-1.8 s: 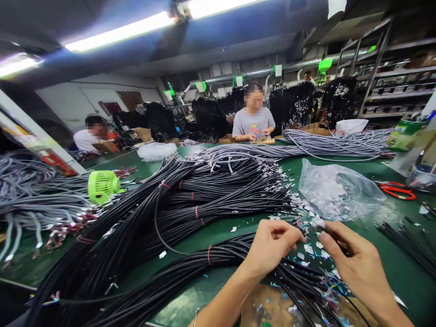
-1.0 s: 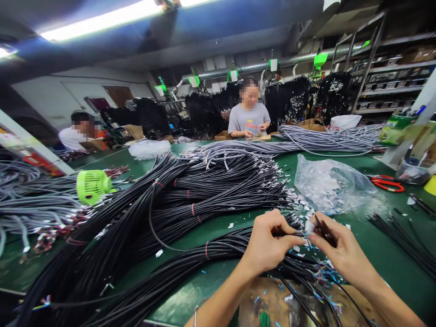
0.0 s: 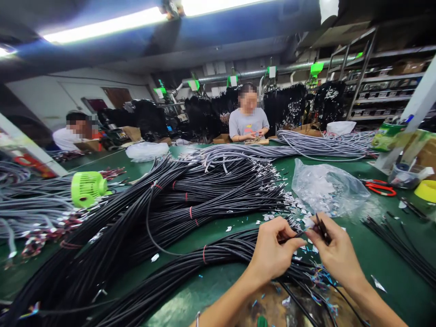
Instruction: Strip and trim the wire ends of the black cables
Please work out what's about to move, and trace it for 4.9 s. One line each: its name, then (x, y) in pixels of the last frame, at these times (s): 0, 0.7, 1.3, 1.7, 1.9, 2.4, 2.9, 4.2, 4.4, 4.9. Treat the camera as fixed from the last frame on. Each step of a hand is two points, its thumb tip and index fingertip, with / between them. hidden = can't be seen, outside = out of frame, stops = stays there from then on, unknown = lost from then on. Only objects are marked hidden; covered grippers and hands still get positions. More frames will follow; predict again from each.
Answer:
black thread snips: (324, 232) (333, 247) (343, 228) (328, 228) (329, 239) (334, 236) (329, 241) (341, 235) (343, 236) (341, 241)
black cable: (287, 239) (282, 238) (285, 239) (285, 239) (288, 240) (284, 237) (284, 237) (297, 234) stops
left hand: (304, 238)/(295, 243) (302, 232)/(302, 254) (302, 237)/(292, 244) (310, 246)/(293, 247) (307, 241)/(293, 246) (301, 235)/(291, 245) (300, 233)/(290, 244) (300, 226)/(283, 248) (302, 227)/(285, 247) (304, 229)/(290, 254)
right hand: (303, 228)/(311, 233) (318, 233)/(310, 231) (324, 218)/(325, 220) (306, 230)/(313, 248) (313, 226)/(315, 236) (309, 226)/(313, 238) (309, 235)/(311, 242) (313, 228)/(308, 219) stops

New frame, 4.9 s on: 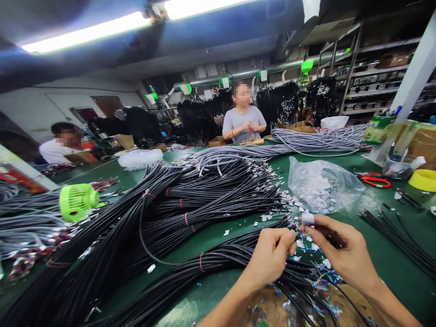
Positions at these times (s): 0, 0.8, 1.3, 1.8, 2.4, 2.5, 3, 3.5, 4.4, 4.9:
black thread snips: (334, 239) (336, 233) (336, 242) (337, 244) (331, 247) (331, 246) (333, 229) (342, 227) (326, 229) (318, 231)
black cable: (293, 235) (287, 245) (289, 239) (290, 238) (281, 239) (281, 239) (282, 240) (286, 234) (286, 253) hidden
black cable: hidden hidden hidden hidden hidden hidden hidden hidden (247, 215) (286, 225)
left hand: (297, 229)/(285, 256) (305, 247)/(305, 254) (294, 230)/(291, 255) (295, 229)/(291, 255) (298, 232)/(296, 252) (298, 232)/(296, 252) (303, 241)/(302, 252) (292, 235)/(292, 243) (252, 201)/(253, 204) (288, 229)/(294, 216)
right hand: (308, 231)/(302, 222) (309, 235)/(302, 226) (310, 239)/(303, 232) (311, 236)/(306, 229) (309, 238)/(304, 221) (309, 237)/(304, 221) (306, 236)/(299, 226) (314, 217)/(309, 214) (319, 252)/(310, 256) (309, 228)/(299, 220)

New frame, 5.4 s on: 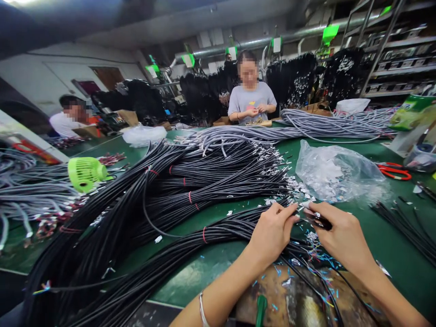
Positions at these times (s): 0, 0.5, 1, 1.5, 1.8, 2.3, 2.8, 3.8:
black thread snips: (320, 221) (322, 231) (335, 229) (330, 234) (328, 232) (323, 230) (331, 227) (330, 246)
black cable: (293, 214) (284, 215) (280, 215) (276, 215) (277, 213) (276, 216) (280, 217) (280, 217)
left hand: (296, 217)/(299, 208) (287, 211)/(294, 221) (295, 212)/(295, 218) (294, 212)/(288, 217) (293, 212)/(292, 213) (292, 213)/(289, 218) (294, 215)/(299, 228) (298, 217)/(292, 222)
right hand: (316, 215)/(304, 208) (309, 224)/(301, 215) (313, 215)/(310, 209) (308, 224)/(303, 214) (306, 224)/(306, 209) (304, 221)/(298, 216) (307, 219)/(304, 214) (311, 229)/(312, 234)

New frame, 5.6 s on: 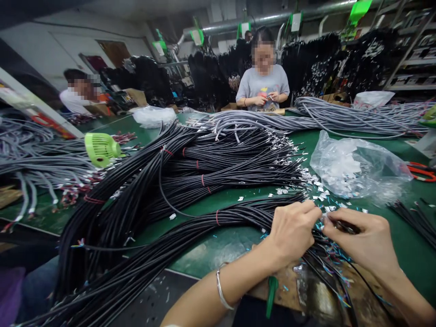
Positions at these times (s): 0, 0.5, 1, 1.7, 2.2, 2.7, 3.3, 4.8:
black thread snips: (346, 227) (364, 219) (359, 214) (364, 220) (345, 225) (354, 234) (371, 248) (353, 227)
black cable: (316, 221) (309, 211) (310, 207) (317, 210) (308, 221) (311, 221) (320, 217) (303, 210)
left hand: (309, 221)/(316, 228) (321, 207)/(327, 223) (327, 205)/(324, 206) (330, 214)/(333, 201) (318, 216)/(317, 239) (318, 218)/(331, 230) (330, 220)/(328, 207) (317, 212)/(313, 203)
right hand: (327, 222)/(329, 227) (335, 211)/(336, 218) (333, 210)/(335, 221) (338, 211)/(332, 210) (329, 222)/(320, 205) (336, 219)/(323, 214) (348, 225)/(344, 216) (330, 215)/(320, 207)

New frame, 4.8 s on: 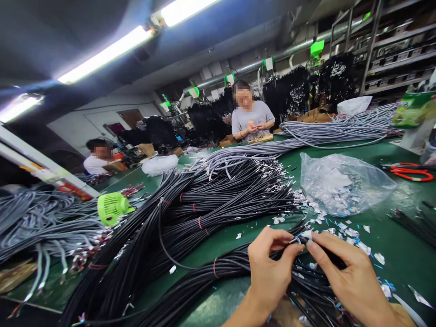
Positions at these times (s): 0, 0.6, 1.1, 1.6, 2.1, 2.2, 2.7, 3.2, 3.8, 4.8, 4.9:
black thread snips: (334, 257) (338, 261) (340, 257) (331, 244) (334, 245) (331, 244) (345, 247) (339, 254) (332, 237) (339, 237) (342, 239)
black cable: (285, 245) (288, 246) (290, 252) (293, 252) (293, 254) (291, 254) (292, 248) stops
left hand: (298, 244)/(293, 235) (296, 238)/(294, 263) (309, 249)/(310, 266) (309, 254)/(304, 260) (310, 255)/(310, 265) (313, 261)/(308, 270) (307, 246)/(302, 258) (305, 242)/(302, 265) (305, 243)/(298, 271) (299, 241)/(292, 268) (301, 240)/(293, 269)
right hand: (310, 246)/(302, 237) (312, 252)/(304, 244) (311, 250)/(319, 252) (317, 234)/(323, 245) (309, 247)/(321, 265) (308, 247)/(319, 265) (319, 237)/(317, 242) (317, 250)/(313, 252) (307, 247)/(314, 256) (310, 243)/(305, 239) (308, 246)/(307, 237)

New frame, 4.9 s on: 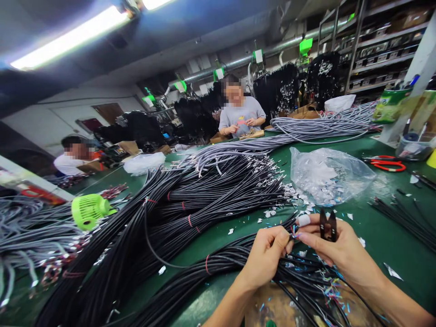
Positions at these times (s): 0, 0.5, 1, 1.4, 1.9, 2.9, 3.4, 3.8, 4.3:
black thread snips: (328, 225) (338, 241) (329, 237) (329, 232) (329, 241) (322, 241) stops
black cable: (285, 237) (282, 235) (283, 237) (284, 242) (283, 239) (275, 235) (277, 235) stops
left hand: (290, 229)/(284, 257) (292, 228)/(293, 246) (298, 238)/(293, 230) (295, 238)/(302, 244) (294, 236)/(297, 218) (285, 233)/(292, 231) (286, 235)/(293, 230) (285, 232)/(288, 234) (285, 228)/(284, 250)
right hand: (297, 234)/(296, 226) (310, 230)/(310, 221) (302, 234)/(300, 221) (302, 229)/(299, 217) (304, 233)/(301, 220) (299, 233)/(290, 224) (297, 231)/(288, 225) (301, 236)/(294, 227) (301, 238)/(292, 230)

